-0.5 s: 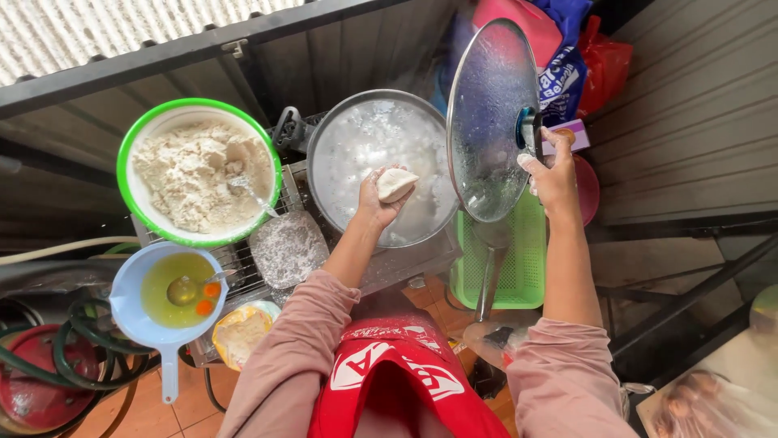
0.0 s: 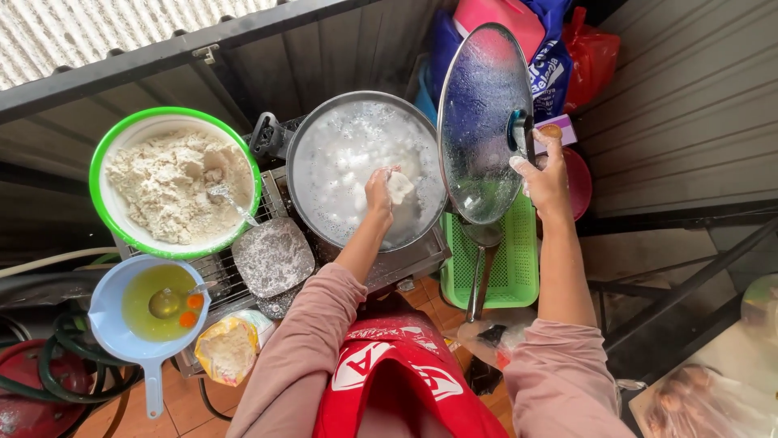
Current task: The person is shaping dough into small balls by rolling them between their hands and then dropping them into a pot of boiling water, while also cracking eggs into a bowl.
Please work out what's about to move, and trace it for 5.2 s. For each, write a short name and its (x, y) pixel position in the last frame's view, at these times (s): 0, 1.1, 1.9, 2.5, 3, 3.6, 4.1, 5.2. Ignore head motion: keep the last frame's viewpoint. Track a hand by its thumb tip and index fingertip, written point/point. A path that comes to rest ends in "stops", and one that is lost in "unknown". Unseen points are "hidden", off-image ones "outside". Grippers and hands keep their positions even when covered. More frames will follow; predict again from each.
glass pot lid with black handle: (485, 124) (439, 143) (378, 170) stops
dough-coated metal spoon: (232, 203) (232, 203) (232, 203) (232, 203) (230, 204) (227, 183) (238, 187) (241, 200)
left hand: (389, 172)/(395, 170) (337, 189)/(329, 167) (265, 233)/(259, 218) (219, 255)/(211, 243) (185, 268)/(175, 260) (205, 250)/(196, 241) (208, 250)/(190, 241) (201, 253)/(178, 246)
right hand: (513, 158)/(531, 134) (464, 171)/(479, 140) (391, 195)/(392, 164) (381, 198)/(384, 167) (264, 220)/(258, 203) (248, 194)/(243, 192) (256, 197)/(253, 197) (259, 203)/(253, 201)

